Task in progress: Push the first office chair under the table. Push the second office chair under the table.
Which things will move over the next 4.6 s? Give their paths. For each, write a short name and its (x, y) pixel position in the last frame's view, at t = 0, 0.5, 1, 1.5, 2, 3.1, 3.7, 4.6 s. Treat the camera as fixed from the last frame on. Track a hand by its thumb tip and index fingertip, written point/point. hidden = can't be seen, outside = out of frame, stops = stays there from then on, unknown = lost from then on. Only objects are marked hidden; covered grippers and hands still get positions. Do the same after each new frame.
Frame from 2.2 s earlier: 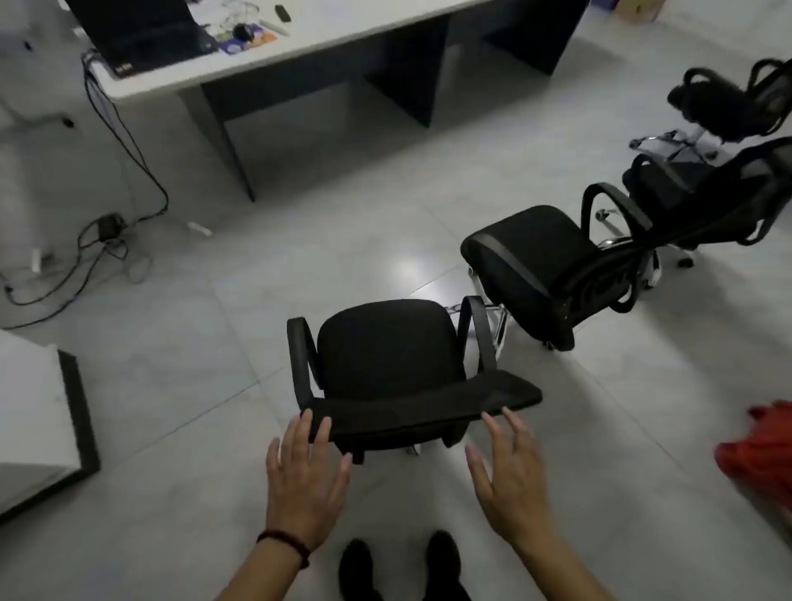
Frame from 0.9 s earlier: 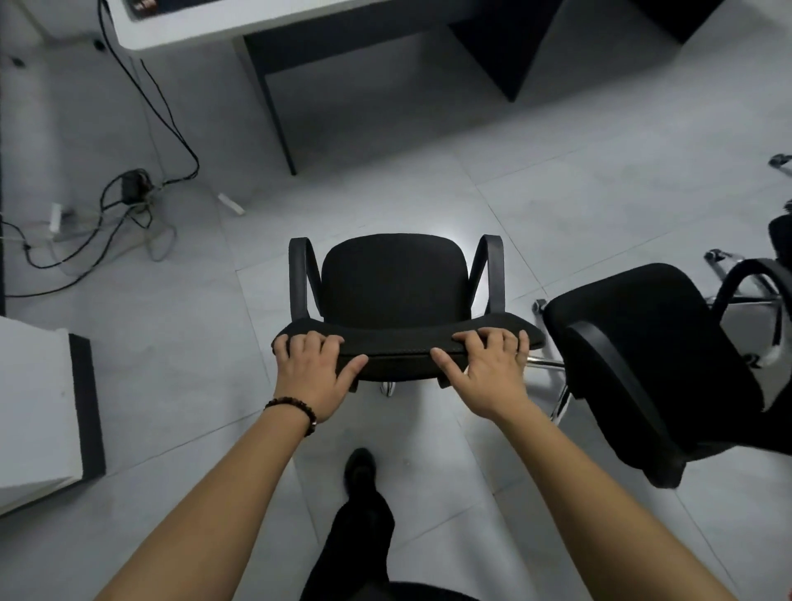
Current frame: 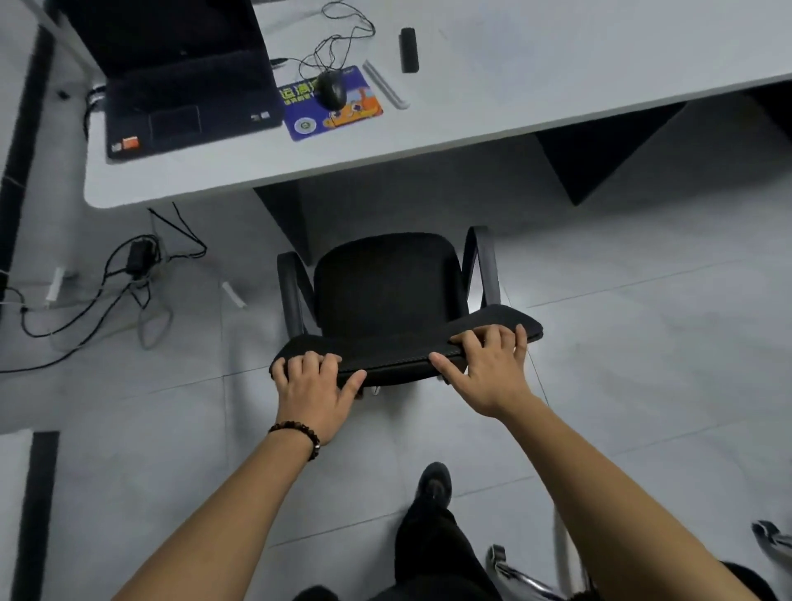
black mesh office chair: (391, 310) (369, 256) (370, 254) (371, 252) (365, 261) stops
left hand: (357, 369)/(334, 365) (330, 274)/(312, 282) (336, 266)/(321, 273) (312, 225)/(298, 212) (282, 267)/(283, 244) outside unknown
right hand: (440, 352)/(456, 340) (403, 258)/(422, 256) (408, 245)/(426, 243) (431, 215)/(443, 189) (475, 331)/(510, 310) unknown

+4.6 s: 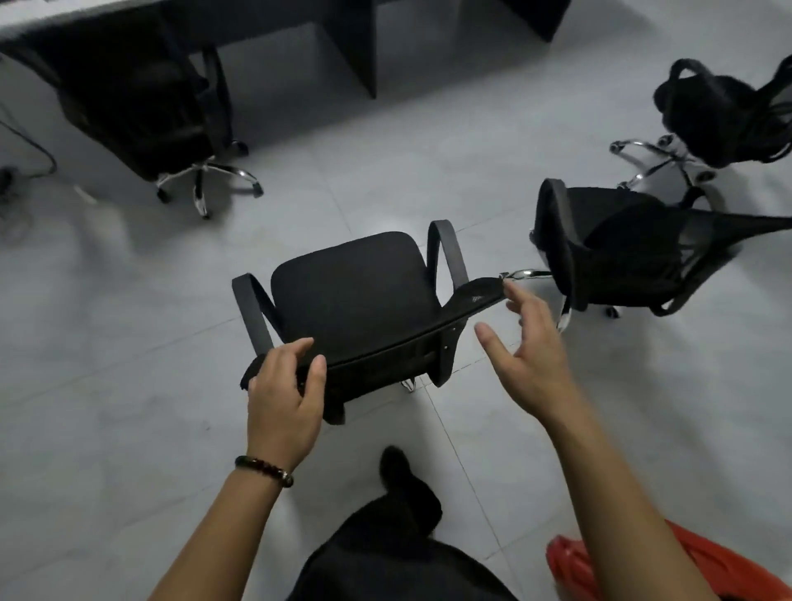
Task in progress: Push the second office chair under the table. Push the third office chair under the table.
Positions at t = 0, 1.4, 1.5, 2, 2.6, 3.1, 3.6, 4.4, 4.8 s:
black mesh office chair: (365, 322) (358, 191) (359, 181) (367, 107) (340, 72) (324, 64) (316, 63) (327, 67) (327, 67)
left hand: (318, 357)/(313, 342) (359, 85)/(343, 112) (357, 65)/(342, 95) outside/(340, 18) outside outside outside outside outside
right hand: (480, 325)/(503, 284) (412, 73)/(425, 87) (409, 58)/(424, 72) outside outside outside outside outside outside

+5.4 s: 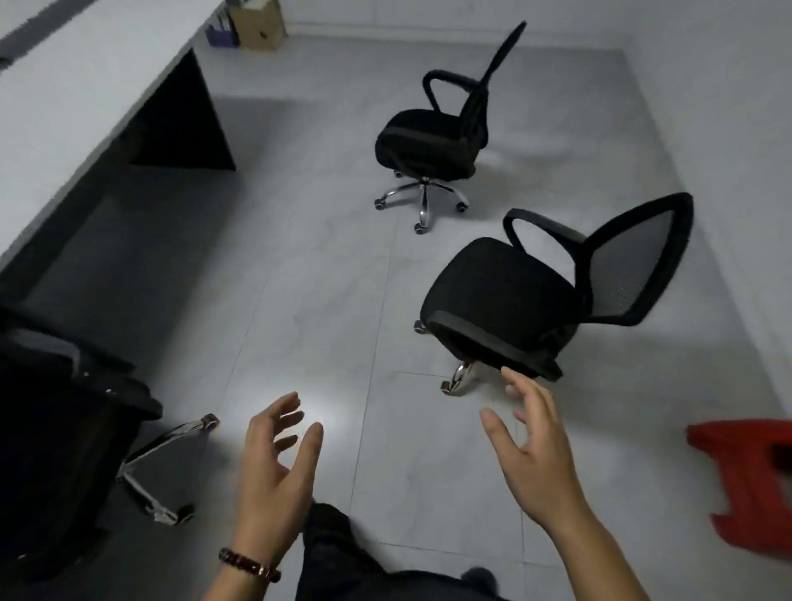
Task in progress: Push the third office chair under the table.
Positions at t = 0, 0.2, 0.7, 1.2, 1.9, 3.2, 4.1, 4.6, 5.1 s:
black mesh office chair: (526, 297) (526, 297) (526, 297) (526, 297) (508, 301) (310, 269) (162, 279) (151, 286) (161, 286)
left hand: (323, 425)/(303, 394) (500, 439)/(485, 403) (700, 315)/(690, 291) (703, 215)/(687, 202) (633, 267)/(633, 286) (358, 171)/(351, 202) (133, 176)/(136, 208) (112, 180)/(116, 209) (118, 184)/(121, 212)
right hand: (486, 411)/(498, 369) (664, 459)/(688, 417) outside (782, 202)/(772, 187) (673, 213)/(646, 217) (365, 138)/(359, 148) (150, 140)/(160, 149) (130, 141)/(142, 150) (139, 148)/(150, 153)

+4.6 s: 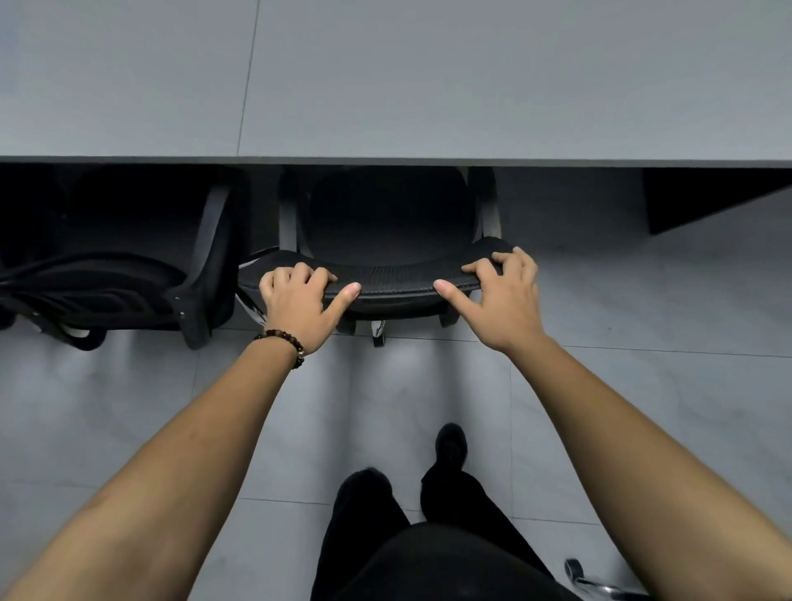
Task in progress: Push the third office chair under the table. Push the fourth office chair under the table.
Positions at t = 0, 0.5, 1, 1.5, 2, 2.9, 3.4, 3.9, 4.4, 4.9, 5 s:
black mesh office chair: outside outside outside outside outside outside outside outside outside (693, 456) (684, 428)
left hand: (352, 284)/(330, 286) (340, 301)/(322, 298) (321, 289)/(311, 269) (245, 440)/(248, 409) outside outside outside outside outside outside outside
right hand: (443, 280)/(467, 272) (431, 300)/(460, 291) (436, 299)/(480, 271) (461, 571)/(498, 539) outside outside outside outside outside outside outside

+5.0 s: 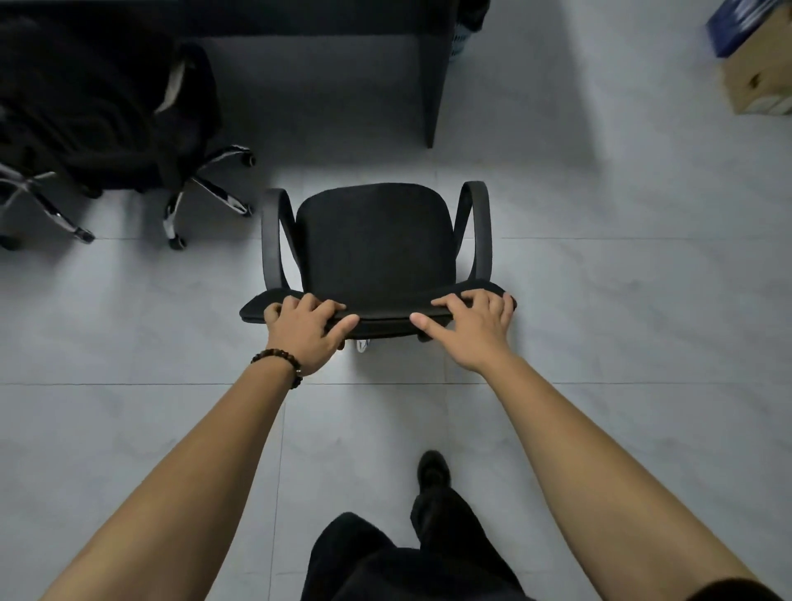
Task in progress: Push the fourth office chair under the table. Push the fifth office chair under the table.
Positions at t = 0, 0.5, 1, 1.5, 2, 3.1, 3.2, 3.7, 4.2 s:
black mesh office chair: (376, 258) (361, 172) (347, 132) (342, 130) (340, 127) (318, 131) (318, 131) (318, 131) hidden
left hand: (351, 315)/(340, 310) (315, 137)/(309, 148) (283, 55)/(277, 72) (279, 38)/(274, 63) outside outside outside outside outside
right hand: (419, 313)/(436, 305) (370, 133)/(392, 144) (331, 50)/(356, 69) (329, 38)/(353, 57) (343, 17)/(366, 8) (672, 18)/(706, 7) outside outside outside

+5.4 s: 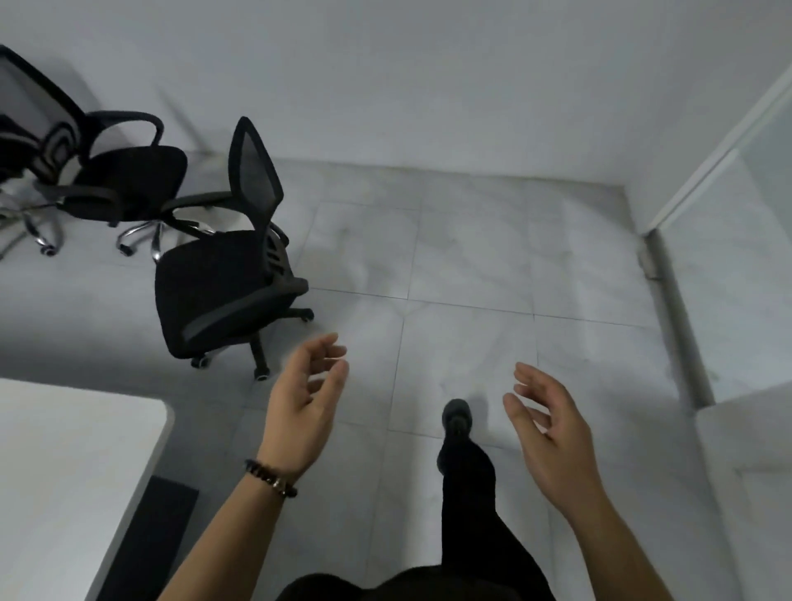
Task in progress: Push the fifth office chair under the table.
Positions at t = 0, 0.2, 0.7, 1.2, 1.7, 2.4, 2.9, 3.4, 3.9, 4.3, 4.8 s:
black mesh office chair with black base: (229, 273) (229, 273) (229, 273) (229, 273) (229, 245) (159, 272) (95, 313) (66, 357) (59, 371) (66, 360) (61, 357)
left hand: (343, 363)/(340, 339) (354, 267)/(350, 248) (282, 153)/(273, 144) (239, 138)/(233, 144) (260, 151)/(266, 176) (172, 174)/(183, 210) (92, 198)/(109, 234) (26, 221)/(59, 253) (20, 237)/(51, 267) (41, 232)/(68, 255) (44, 233)/(50, 250)
right hand: (510, 400)/(516, 368) (469, 272)/(472, 247) (342, 118)/(336, 105) (253, 94)/(243, 93) (252, 131)/(245, 145) (177, 157)/(173, 172) (78, 180)/(81, 201) outside outside (0, 222)/(1, 245) outside

